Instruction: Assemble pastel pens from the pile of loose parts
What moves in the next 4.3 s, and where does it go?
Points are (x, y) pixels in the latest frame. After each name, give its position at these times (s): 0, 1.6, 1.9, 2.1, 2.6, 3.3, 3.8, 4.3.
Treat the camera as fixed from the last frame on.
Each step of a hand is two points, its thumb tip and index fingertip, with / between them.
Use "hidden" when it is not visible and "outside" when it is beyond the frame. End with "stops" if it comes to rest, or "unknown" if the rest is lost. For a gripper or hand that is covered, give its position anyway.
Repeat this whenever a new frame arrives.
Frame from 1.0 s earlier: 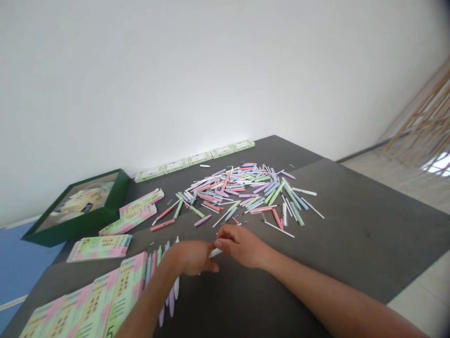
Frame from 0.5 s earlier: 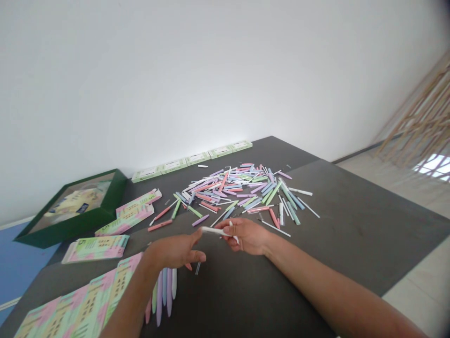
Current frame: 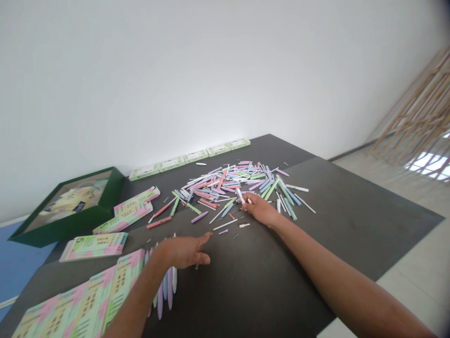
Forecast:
white pen: (240, 196) (239, 218) (219, 228) (218, 232) (209, 238) (213, 241) (213, 242) hidden
small white pen plunger: (244, 225) (233, 250) stops
left hand: (210, 260)/(211, 234) (212, 260)/(215, 235) (219, 252)/(222, 240) (217, 255)/(217, 250) (208, 253)/(213, 227) (209, 256)/(220, 234) (208, 257)/(218, 231) unknown
right hand: (243, 207)/(241, 207) (237, 226)/(236, 223) (215, 239)/(214, 234) (212, 244)/(211, 238) (235, 227)/(225, 228) (238, 237)/(227, 237) (237, 243)/(227, 243) (236, 240)/(225, 234)

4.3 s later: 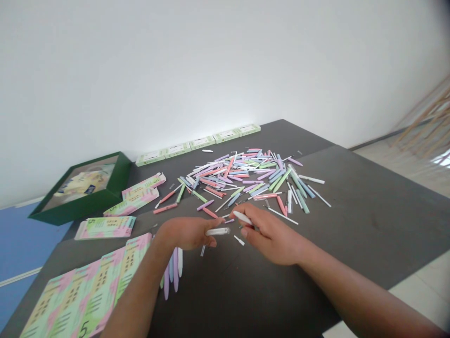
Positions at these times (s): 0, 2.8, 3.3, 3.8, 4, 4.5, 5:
white pen: hidden (212, 223) (266, 174) hidden hidden hidden hidden
right hand: (242, 232)/(231, 225) (219, 231)/(219, 230) (273, 180)/(273, 178) (253, 168)/(253, 164) (237, 168)/(233, 164) (230, 171)/(228, 169) (227, 186)/(219, 186)

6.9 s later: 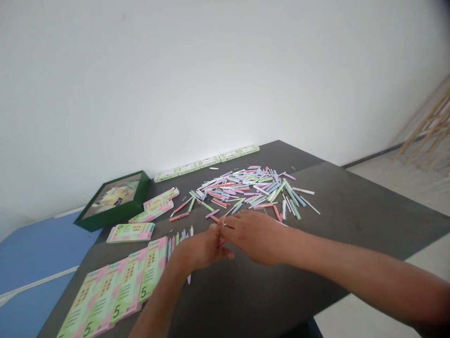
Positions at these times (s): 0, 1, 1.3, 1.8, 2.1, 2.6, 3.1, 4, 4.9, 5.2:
pink pen upper body: (221, 230) (223, 235) (222, 232) (223, 231) (224, 231) (224, 232) (223, 233) (223, 234) (214, 237) (217, 237)
pink tapered pen barrel: (230, 221) (238, 226) (234, 221) (234, 221) (234, 221) (239, 222) (239, 222) (240, 223) (250, 213) (253, 228)
left hand: (229, 254)/(227, 228) (222, 249)/(224, 224) (220, 248)/(224, 224) (219, 247)/(227, 231) (221, 247)/(226, 239) (221, 249)/(226, 244) (221, 249)/(225, 246) (221, 251)/(223, 247) (215, 250)/(211, 249) (215, 250)/(212, 248)
right hand: (235, 246)/(221, 238) (240, 218)/(253, 236) (238, 216)/(245, 228) (239, 218)/(247, 227) (236, 215)/(248, 234) (242, 226)/(240, 226) (241, 227)/(238, 224) (241, 225)/(242, 228) (251, 207)/(252, 214) (252, 223)/(251, 222)

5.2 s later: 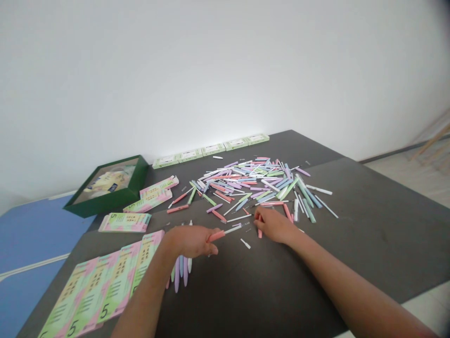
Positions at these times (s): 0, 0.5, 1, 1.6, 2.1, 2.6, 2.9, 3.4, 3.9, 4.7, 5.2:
pink pen upper body: (217, 236) (218, 237) (212, 234) (212, 236) (222, 240) (225, 224) (221, 224) (241, 200) (237, 215) stops
white ink refill: (234, 228) (236, 231) (248, 229) (238, 248) stops
left hand: (215, 252)/(211, 248) (216, 253)/(216, 250) (212, 250)/(208, 248) (212, 252)/(210, 247) (227, 256)/(231, 248) (218, 251)/(212, 219) unknown
right hand: (257, 221)/(256, 220) (244, 233)/(241, 233) (259, 222)/(254, 222) (259, 210)/(255, 209) (221, 241)/(220, 251) (228, 237)/(227, 233) (223, 232)/(222, 234) (244, 211)/(240, 207) (235, 223)/(235, 221) (231, 232)/(226, 232) (237, 227)/(232, 226)

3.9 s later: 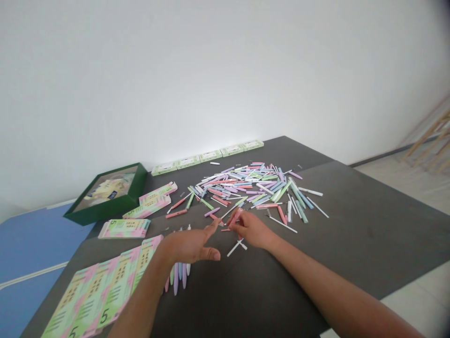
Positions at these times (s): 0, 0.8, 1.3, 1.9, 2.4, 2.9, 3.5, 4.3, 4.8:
pink pen upper body: (234, 218) (233, 220) (233, 221) (226, 218) (221, 217) (224, 214) (231, 226) (225, 227) (208, 239)
left hand: (223, 257)/(217, 221) (214, 271)/(213, 236) (220, 269)/(219, 235) (212, 270)/(215, 241) (198, 275)/(209, 244) (199, 278)/(215, 250) (213, 275)/(225, 248) (227, 242)/(224, 241) (213, 254)/(216, 224)
right hand: (232, 226)/(232, 224) (229, 234)/(224, 234) (234, 229)/(229, 228) (245, 211)/(243, 205) (222, 219)/(223, 216) (226, 217)/(222, 211) (232, 218)/(233, 210) (222, 230)/(226, 223) (224, 230)/(225, 228)

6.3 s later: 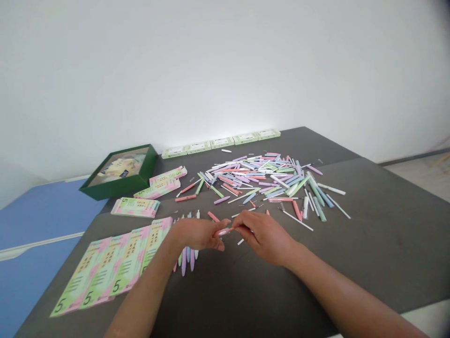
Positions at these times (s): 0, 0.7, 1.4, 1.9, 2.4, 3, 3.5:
pink pen upper body: (222, 232) (223, 233) (222, 233) (225, 234) (203, 236) (211, 239) (212, 238)
right hand: (238, 229)/(234, 231) (236, 229)/(234, 232) (235, 233)/(233, 234) (234, 232)/(229, 233) (231, 224)/(228, 227) (228, 232)/(227, 234) (225, 237)/(225, 237)

